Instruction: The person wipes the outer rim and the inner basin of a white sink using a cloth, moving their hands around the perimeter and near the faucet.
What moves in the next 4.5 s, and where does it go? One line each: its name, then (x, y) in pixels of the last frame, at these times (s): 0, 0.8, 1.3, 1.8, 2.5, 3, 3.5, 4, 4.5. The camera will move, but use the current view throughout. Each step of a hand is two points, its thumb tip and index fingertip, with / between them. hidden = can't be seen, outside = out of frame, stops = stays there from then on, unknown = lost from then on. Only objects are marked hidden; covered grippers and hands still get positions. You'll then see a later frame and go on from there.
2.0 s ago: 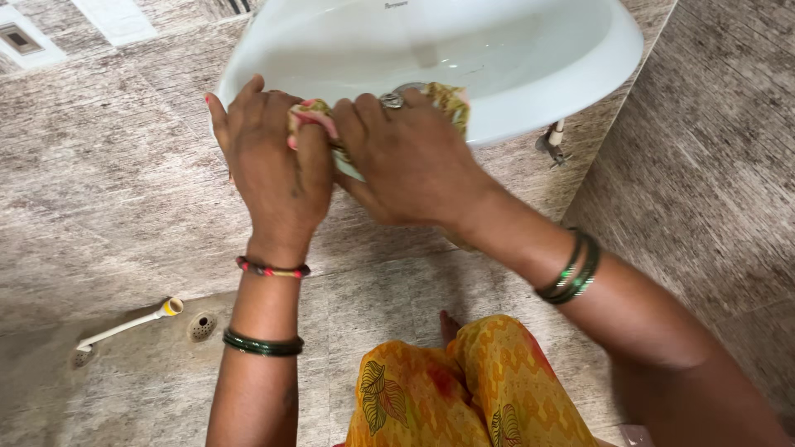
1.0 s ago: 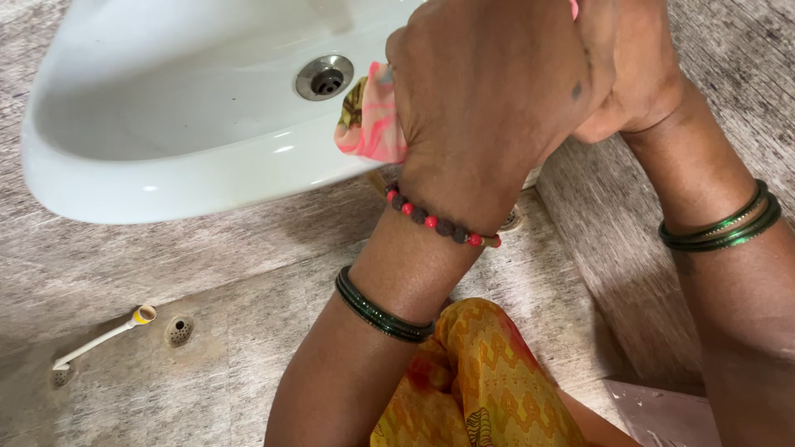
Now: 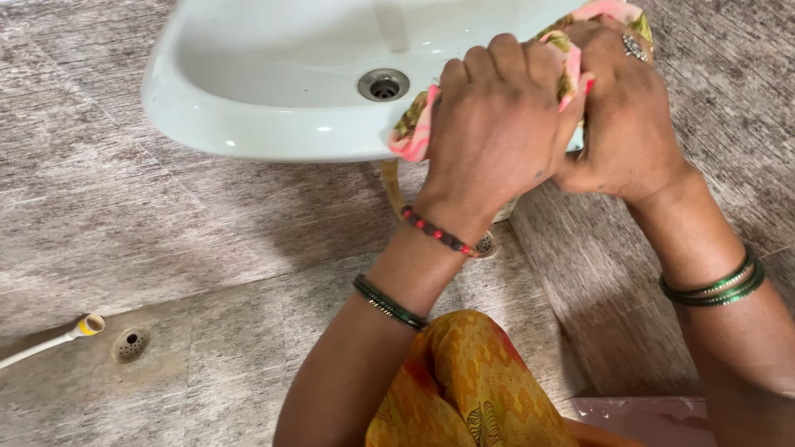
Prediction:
pink floral cloth: (556, 77) (273, 114) (254, 130) (282, 137) (454, 104) (499, 96) (516, 99) (392, 119) (242, 125)
left hand: (579, 83)/(519, 83) (267, 102)/(236, 117) (235, 113)/(230, 126) (274, 129)/(263, 134) (478, 79)/(424, 102) (530, 83)/(467, 101) (528, 118)/(477, 94) (395, 125)/(368, 95) (220, 97)/(219, 110)
right hand: (532, 123)/(555, 46) (276, 189)/(326, 127) (251, 187)/(294, 128) (293, 189)/(306, 112) (466, 141)/(465, 82) (505, 137)/(508, 69) (511, 151)/(529, 35) (398, 194)/(375, 45) (232, 175)/(224, 31)

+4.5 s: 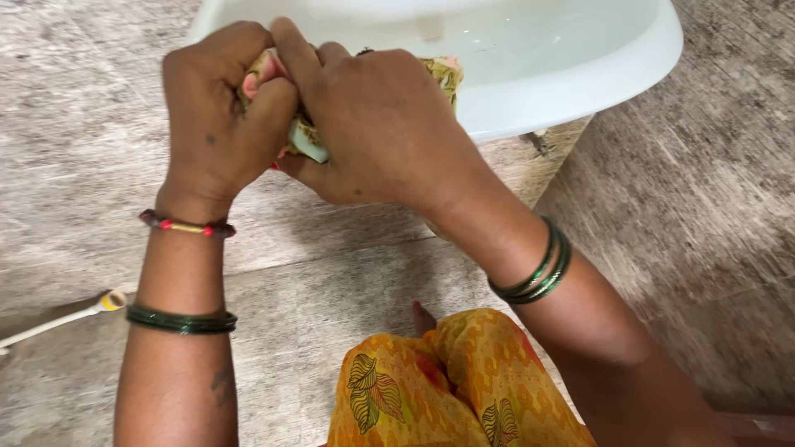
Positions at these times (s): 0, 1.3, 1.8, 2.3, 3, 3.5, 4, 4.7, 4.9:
pink floral cloth: (292, 106) (461, 113) (544, 94) (574, 90) (519, 104) (364, 103) (313, 105) (333, 117) (376, 118)
left hand: (272, 77)/(270, 89) (476, 112)/(448, 109) (578, 86)/(522, 83) (615, 85)/(553, 74) (540, 120)/(501, 83) (355, 101)/(343, 102) (299, 97)/(299, 99) (331, 109)/(321, 111) (383, 113)/(368, 113)
right hand: (279, 154)/(284, 9) (459, 153)/(476, 74) (525, 144)/(549, 62) (551, 131)/(567, 59) (507, 123)/(523, 68) (368, 155)/(398, 91) (316, 162)/(337, 98) (348, 172)/(362, 104) (392, 174)/(397, 97)

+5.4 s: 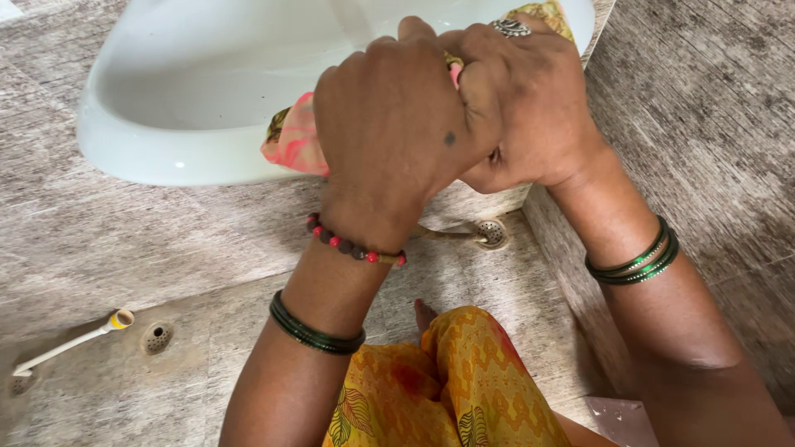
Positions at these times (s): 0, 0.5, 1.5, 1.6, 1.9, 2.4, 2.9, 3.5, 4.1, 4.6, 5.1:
pink floral cloth: (447, 81) (481, 82) (279, 110) (258, 116) (220, 130) (229, 135) (388, 112) (512, 62) (494, 80) (299, 122) (225, 129)
left hand: (474, 64)/(424, 84) (515, 79)/(454, 75) (269, 116)/(253, 111) (242, 120)/(239, 113) (202, 129)/(210, 121) (216, 133)/(222, 128) (415, 93)/(367, 92) (539, 53)/(495, 57) (515, 94)/(460, 65) (295, 143)/(284, 100) (198, 81)/(220, 82)
right hand: (444, 138)/(453, 69) (487, 100)/(483, 47) (290, 175)/(306, 101) (269, 180)/(289, 104) (237, 190)/(241, 111) (257, 189)/(250, 99) (402, 161)/(406, 75) (491, 130)/(512, 34) (474, 123)/(492, 46) (321, 165)/(322, 89) (274, 187)/(263, 152)

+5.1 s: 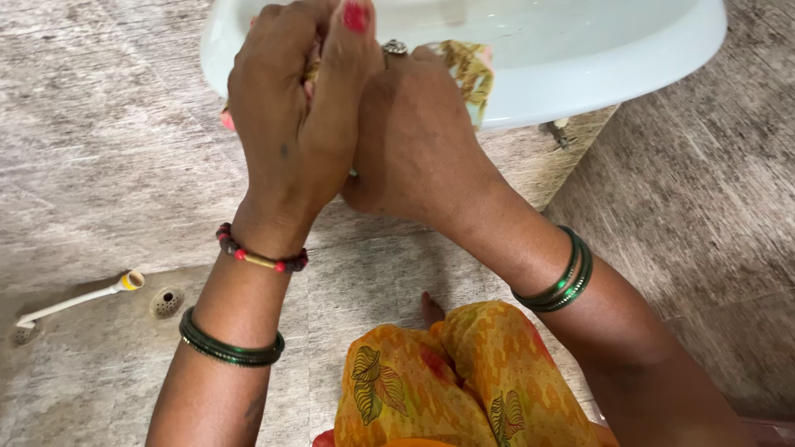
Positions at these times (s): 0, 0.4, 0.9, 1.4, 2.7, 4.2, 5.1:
pink floral cloth: (335, 87) (363, 99) (473, 83) (550, 64) (436, 75) (406, 105) (521, 95)
left hand: (354, 28)/(349, 37) (417, 55)/(365, 81) (560, 51)/(479, 76) (676, 22)/(591, 63) (468, 53)/(441, 58) (389, 36)/(367, 79) (599, 61)/(529, 71)
right hand: (356, 154)/(355, 117) (377, 160)/(391, 127) (464, 147)/(495, 85) (533, 130)/(574, 59) (457, 131)/outside (403, 118)/(400, 15) (521, 103)/(540, 8)

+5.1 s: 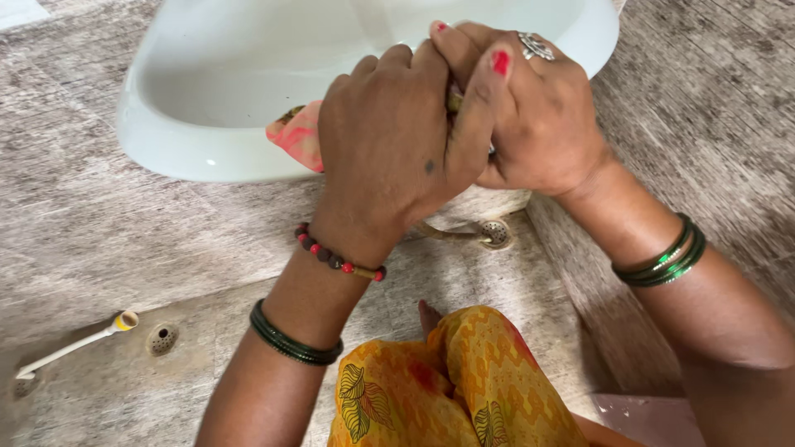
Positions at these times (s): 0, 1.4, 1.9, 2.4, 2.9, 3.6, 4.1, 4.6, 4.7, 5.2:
pink floral cloth: (441, 109) (343, 134) (483, 85) (527, 71) (367, 137) (231, 130) (352, 143) (476, 116) (486, 108) (532, 83)
left hand: (494, 73)/(443, 86) (347, 122)/(329, 96) (520, 52)/(473, 31) (561, 81)/(520, 24) (380, 145)/(337, 91) (199, 136)/(203, 108) (363, 135)/(324, 121) (503, 99)/(443, 99) (518, 97)/(453, 103) (577, 65)/(510, 70)
right hand: (449, 115)/(448, 23) (353, 138)/(332, 56) (517, 58)/(513, 17) (553, 72)/outside (372, 142)/(363, 66) (243, 162)/(221, 89) (374, 164)/(355, 97) (502, 104)/(484, 72) (511, 102)/(493, 69) (588, 65)/(559, 56)

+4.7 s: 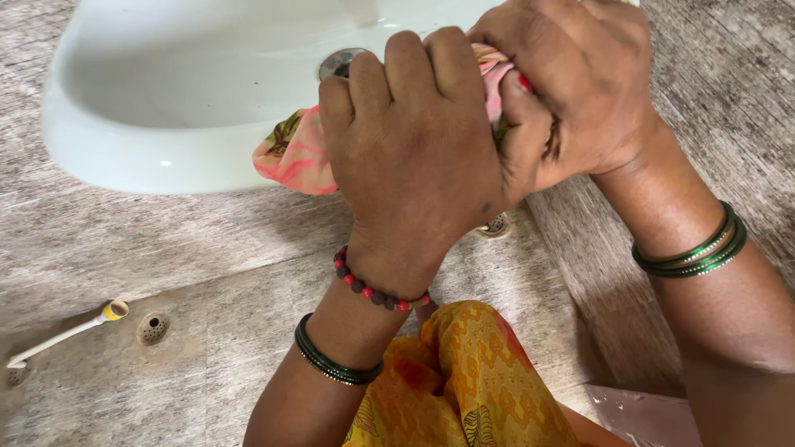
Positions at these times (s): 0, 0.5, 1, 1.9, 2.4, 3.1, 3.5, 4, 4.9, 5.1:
pink floral cloth: (482, 87) (537, 55) (564, 43) (260, 112) (203, 127) (398, 92) (459, 60) (506, 59) (243, 119) (211, 121)
left hand: (520, 74)/(443, 81) (593, 33)/(511, 39) (612, 43)/(539, 33) (255, 119)/(230, 104) (187, 119)/(185, 126) (431, 84)/(372, 81) (511, 35)/(461, 62) (556, 56)/(483, 51) (220, 117)/(209, 104) (193, 109)/(183, 113)
right hand: (512, 79)/(492, 39) (603, 34)/(569, 23) (612, 45)/(586, 12) (291, 148)/(261, 70) (235, 173)/(217, 99) (419, 132)/(420, 54) (484, 127)/(495, 50) (533, 68)/(515, 17) (266, 166)/(242, 87) (220, 168)/(213, 104)

